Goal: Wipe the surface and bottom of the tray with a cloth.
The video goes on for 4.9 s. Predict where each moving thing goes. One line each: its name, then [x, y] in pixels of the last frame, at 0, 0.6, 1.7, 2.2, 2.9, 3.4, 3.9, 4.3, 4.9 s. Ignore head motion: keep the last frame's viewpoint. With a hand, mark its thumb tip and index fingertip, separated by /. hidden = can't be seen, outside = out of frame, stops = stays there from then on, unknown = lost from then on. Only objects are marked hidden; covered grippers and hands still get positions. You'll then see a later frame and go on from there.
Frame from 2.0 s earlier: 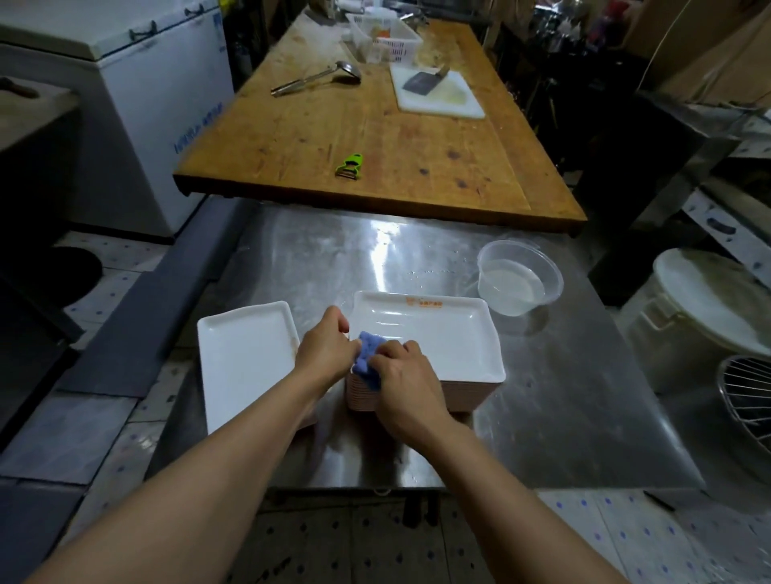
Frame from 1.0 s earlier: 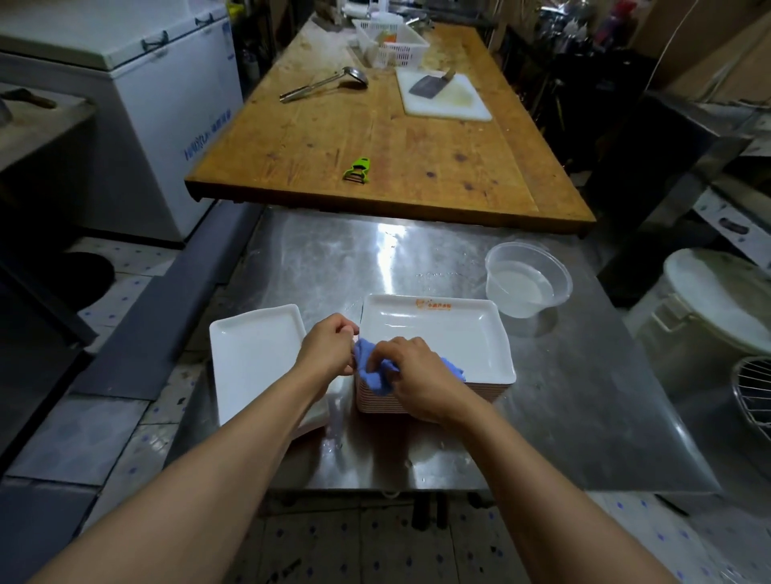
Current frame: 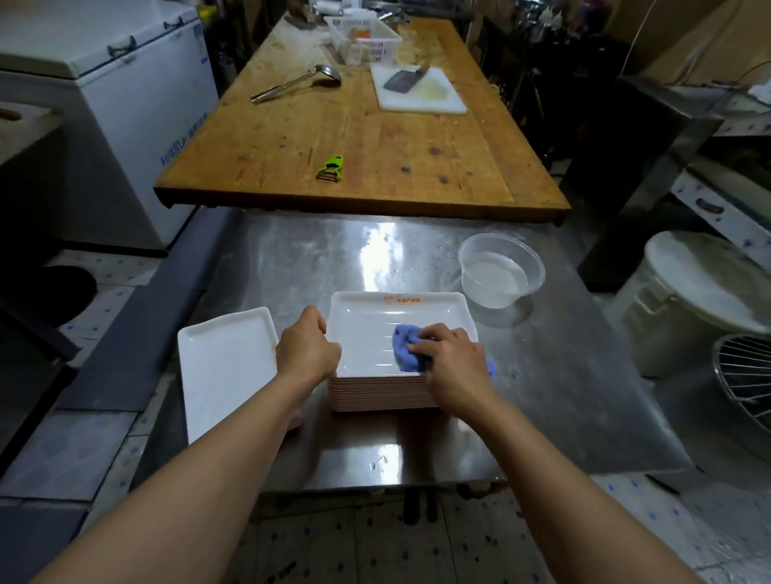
blue cloth: [410, 347] [507, 336] [550, 288] [420, 179] [503, 209] [542, 307] [571, 301] [669, 312] [542, 234]
red and white rectangular tray: [401, 332] [401, 332] [449, 298] [428, 342] [433, 269] [455, 230] [454, 224] [496, 250] [450, 215]
left hand: [326, 343]/[321, 332] [392, 342]/[374, 317] [404, 271]/[412, 285] [378, 268]/[395, 283] [357, 227]/[378, 235] [381, 203]/[403, 207] [372, 160]/[356, 171] [457, 185]/[429, 143] [395, 194]/[383, 163]
right hand: [425, 360]/[403, 343] [529, 352]/[512, 340] [559, 286]/[551, 261] [412, 189]/[407, 140] [496, 224]/[531, 166] [515, 289]/[551, 238] [548, 258]/[558, 214] [701, 294]/[580, 210] [552, 263]/[556, 185]

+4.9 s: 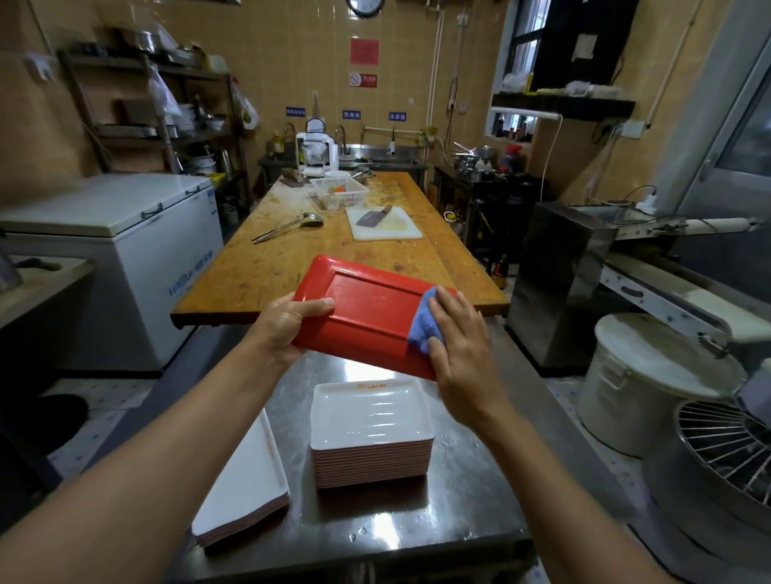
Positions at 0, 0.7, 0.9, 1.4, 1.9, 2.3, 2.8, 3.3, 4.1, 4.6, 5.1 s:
blue cloth: [424, 321] [339, 313] [358, 305] [406, 365] [366, 404] [324, 413] [324, 423] [345, 425] [323, 398] [326, 423] [348, 437]
red and white rectangular tray: [376, 315] [382, 318] [358, 317] [336, 333] [249, 353] [229, 425] [236, 470] [236, 465] [229, 459] stops
left hand: [339, 307]/[335, 290] [335, 303]/[338, 297] [318, 308]/[315, 296] [294, 326]/[287, 319] [215, 350]/[203, 339] [217, 458]/[213, 442] [215, 519]/[224, 504] [233, 545]/[227, 518] [303, 422]/[302, 414] [297, 430]/[311, 419] [312, 423]/[306, 414]
right hand: [428, 336]/[429, 294] [342, 310]/[342, 275] [365, 305]/[364, 268] [411, 338]/[398, 341] [369, 378]/[363, 385] [322, 384]/[320, 385] [322, 393]/[321, 394] [345, 393]/[346, 390] [325, 389]/[327, 386] [339, 425]/[321, 415] [368, 449]/[344, 436]

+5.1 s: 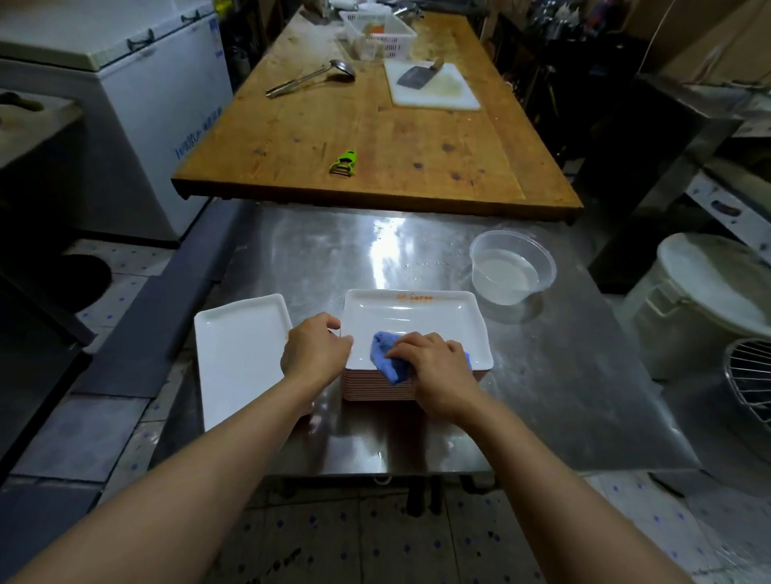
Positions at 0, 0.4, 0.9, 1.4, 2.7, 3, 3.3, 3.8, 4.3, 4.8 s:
blue cloth: [389, 356] [456, 335] [370, 308] [459, 321] [431, 311] [393, 311] [404, 356] [498, 363] [520, 363] [540, 349]
red and white rectangular tray: [416, 329] [416, 329] [416, 329] [416, 329] [416, 329] [416, 329] [416, 329] [416, 329] [424, 332] [437, 315]
left hand: [345, 334]/[338, 321] [356, 347]/[343, 328] [351, 346]/[339, 323] [345, 346]/[336, 322] [348, 349]/[343, 326] [344, 344]/[340, 322] [339, 349]/[337, 325] [348, 348]/[333, 326] [405, 359]/[410, 357] [419, 310]/[413, 304]
right hand: [412, 373]/[383, 354] [470, 349]/[456, 336] [380, 333]/[367, 310] [462, 323]/[458, 324] [443, 338]/[435, 319] [402, 337]/[390, 307] [415, 363]/[403, 360] [510, 364]/[500, 366] [544, 393]/[520, 372] [565, 364]/[546, 356]

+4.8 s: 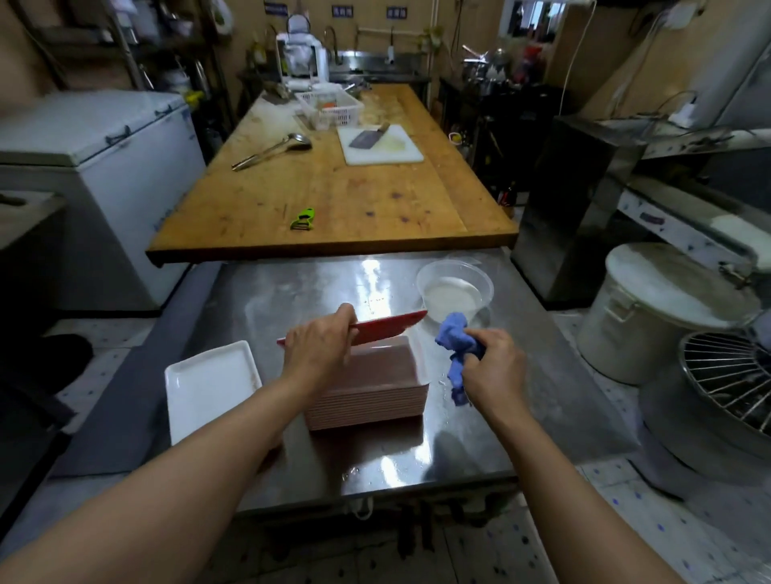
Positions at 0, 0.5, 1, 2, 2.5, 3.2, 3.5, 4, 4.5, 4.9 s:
blue cloth: [457, 349] [380, 204] [342, 207] [406, 299] [448, 294] [415, 221] [397, 277] [343, 265] [351, 246] [354, 316]
red and white rectangular tray: [359, 330] [359, 309] [346, 310] [334, 235] [342, 263] [340, 252] [337, 247] [352, 252] [292, 274] [248, 283]
left hand: [352, 329]/[346, 325] [320, 276]/[326, 283] [292, 278]/[306, 278] [274, 241]/[285, 237] [294, 166]/[282, 164] [282, 223]/[296, 210] [287, 237]/[283, 231] [279, 222]/[306, 235] [229, 250]/[243, 257] [164, 266]/[179, 272]
right hand: [477, 358]/[462, 354] [387, 216]/[389, 195] [343, 199]/[351, 167] [380, 272]/[409, 238] [422, 269]/[418, 236] [421, 205]/[414, 186] [406, 286]/[406, 235] [289, 270]/[287, 227] [358, 239]/[363, 205] [365, 289]/[347, 308]

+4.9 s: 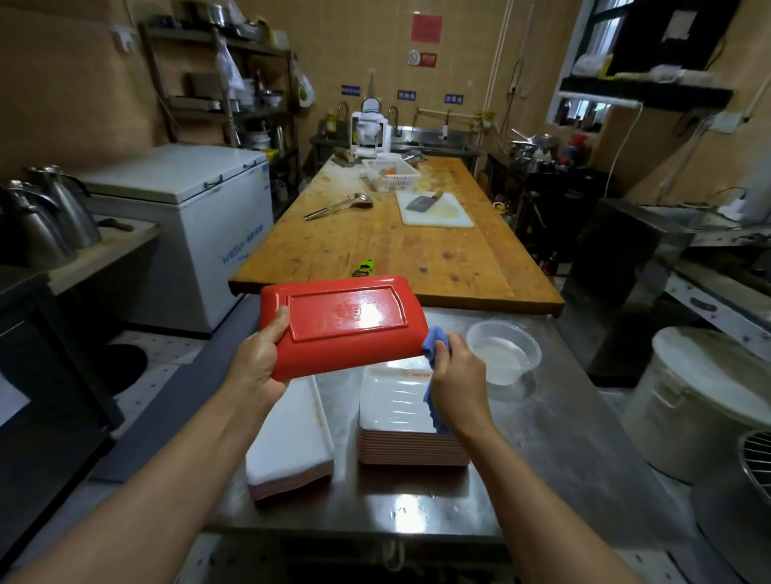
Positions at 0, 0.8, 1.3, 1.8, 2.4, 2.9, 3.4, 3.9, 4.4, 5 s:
blue cloth: [434, 361] [379, 394] [382, 397] [389, 403] [411, 400] [447, 391] [419, 380] [368, 382] [373, 419] [435, 417]
red and white rectangular tray: [345, 324] [280, 408] [288, 426] [282, 429] [281, 418] stops
left hand: [293, 303]/[302, 309] [279, 437]/[272, 440] [267, 483]/[283, 460] [295, 533]/[280, 484] [333, 418]/[314, 415] [356, 407]/[357, 392] [362, 409]/[367, 405] [363, 405]/[363, 398] [352, 404]/[370, 388] [361, 404]/[367, 390]
right hand: [444, 340]/[430, 354] [379, 372]/[380, 374] [382, 375]/[382, 375] [390, 377]/[390, 376] [417, 383]/[414, 381] [448, 391]/[456, 380] [431, 380]/[428, 376] [381, 387]/[371, 380] [386, 425]/[366, 411] [453, 447]/[447, 434]

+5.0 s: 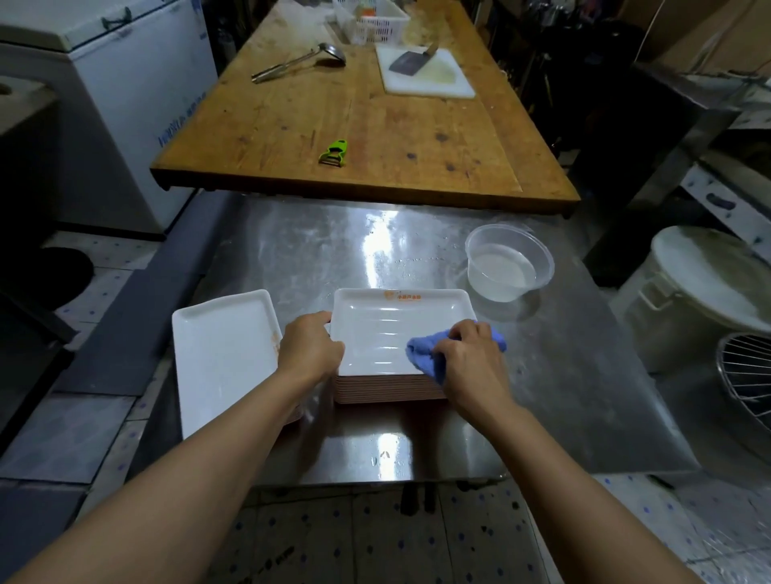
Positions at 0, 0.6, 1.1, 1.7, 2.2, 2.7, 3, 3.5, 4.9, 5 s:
blue cloth: [429, 353] [364, 328] [448, 355] [521, 351] [529, 352] [550, 295] [494, 197] [506, 174] [608, 298] [632, 296]
red and white rectangular tray: [404, 331] [404, 331] [404, 331] [404, 331] [416, 326] [446, 290] [434, 330] [437, 317] [453, 268] [460, 267]
left hand: [334, 340]/[342, 320] [335, 339]/[339, 314] [329, 348]/[334, 333] [423, 360]/[406, 348] [404, 370]/[405, 361] [430, 258]/[418, 265] [404, 250]/[405, 270] [376, 257]/[375, 279] [426, 170]/[378, 118] [430, 178]/[407, 149]
right hand: [450, 388]/[443, 373] [379, 337]/[370, 330] [474, 396]/[472, 379] [540, 365]/[525, 361] [550, 368]/[528, 359] [567, 297]/[558, 279] [496, 207]/[512, 157] [518, 178]/[499, 168] [573, 272]/[576, 232] [595, 277]/[586, 229]

